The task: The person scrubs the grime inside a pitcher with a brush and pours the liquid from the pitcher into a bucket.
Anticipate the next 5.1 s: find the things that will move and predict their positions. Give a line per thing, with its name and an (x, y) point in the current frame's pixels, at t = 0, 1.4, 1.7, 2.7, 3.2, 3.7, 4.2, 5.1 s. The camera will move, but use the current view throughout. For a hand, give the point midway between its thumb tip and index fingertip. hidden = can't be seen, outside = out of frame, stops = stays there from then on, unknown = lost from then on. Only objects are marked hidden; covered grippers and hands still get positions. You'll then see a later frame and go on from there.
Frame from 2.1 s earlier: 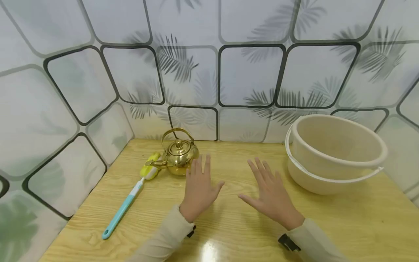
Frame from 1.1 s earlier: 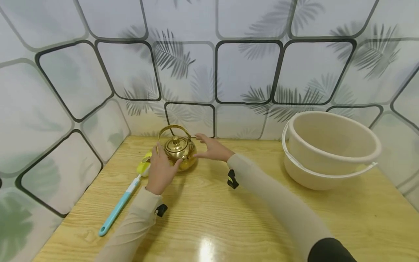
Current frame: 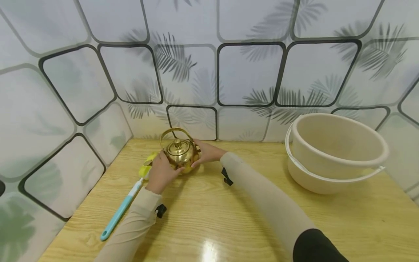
gold metal teapot: (181, 156) (181, 154) (180, 148) (208, 164) (216, 176) (213, 179) (218, 176) (222, 175)
gold teapot lid: (178, 147) (179, 145) (179, 139) (208, 153) (217, 165) (213, 168) (218, 166) (222, 164)
left hand: (173, 159) (173, 158) (174, 152) (203, 166) (210, 177) (207, 180) (211, 177) (214, 175)
right hand: (191, 151) (189, 153) (189, 148) (216, 166) (226, 178) (224, 181) (226, 179) (233, 177)

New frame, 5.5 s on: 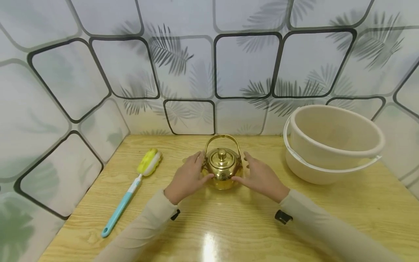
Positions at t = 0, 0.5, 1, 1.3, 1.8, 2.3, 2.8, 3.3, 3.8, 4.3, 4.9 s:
gold teapot lid: (222, 158) (222, 158) (222, 158) (220, 158) (220, 158) (221, 156) (227, 155) (226, 153) (231, 153) (238, 154) (250, 158)
left hand: (209, 163) (204, 154) stops
right hand: (238, 164) (235, 153) (219, 149) (217, 154) (216, 155) (217, 151) (224, 151) (224, 148) (229, 148) (236, 150) (246, 152)

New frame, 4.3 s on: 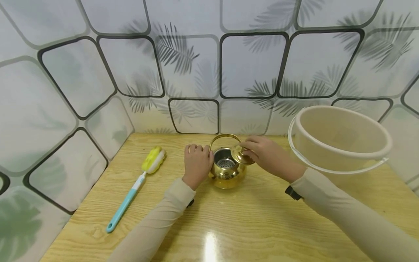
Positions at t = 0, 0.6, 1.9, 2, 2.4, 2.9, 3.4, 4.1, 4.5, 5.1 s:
gold teapot lid: (243, 154) (254, 158) (268, 165) (268, 165) (269, 167) (271, 170) (274, 174) (278, 177) (279, 179) (281, 182)
right hand: (240, 149) (250, 152) (264, 160) (264, 161) (266, 163) (268, 166) (271, 170) (274, 174) (276, 175) (279, 178)

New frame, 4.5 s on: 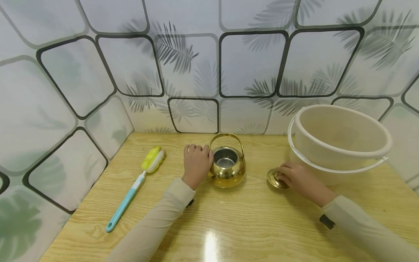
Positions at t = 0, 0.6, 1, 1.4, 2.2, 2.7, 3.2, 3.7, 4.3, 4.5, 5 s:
right hand: (275, 175) (278, 177) (278, 178) (279, 179) (280, 180) (280, 181) (278, 178) (274, 174) (247, 169) (239, 169) (231, 169)

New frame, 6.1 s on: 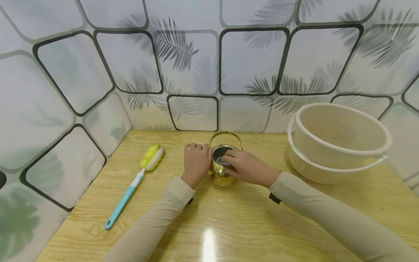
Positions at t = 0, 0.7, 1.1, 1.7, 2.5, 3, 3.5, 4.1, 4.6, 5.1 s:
metal tea strainer basket: (224, 156) (224, 155) (224, 155) (224, 155) (225, 155) (225, 155) (225, 153) (225, 150) (228, 147) (238, 145)
right hand: (223, 168) (221, 170) (221, 169) (223, 165) (222, 164) (223, 164) (224, 163) (223, 158) (227, 156) (239, 154)

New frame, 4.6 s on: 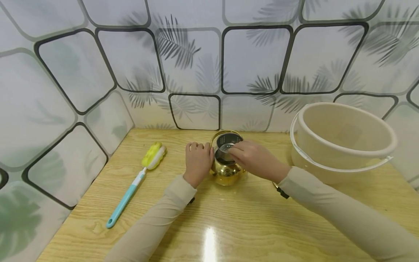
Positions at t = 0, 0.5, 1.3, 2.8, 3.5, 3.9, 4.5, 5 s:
metal tea strainer basket: (230, 146) (241, 144) (262, 147) (268, 157) (264, 160) stops
right hand: (229, 156) (241, 154) (261, 155) (270, 164) (265, 166) (264, 167) (264, 169) (264, 171)

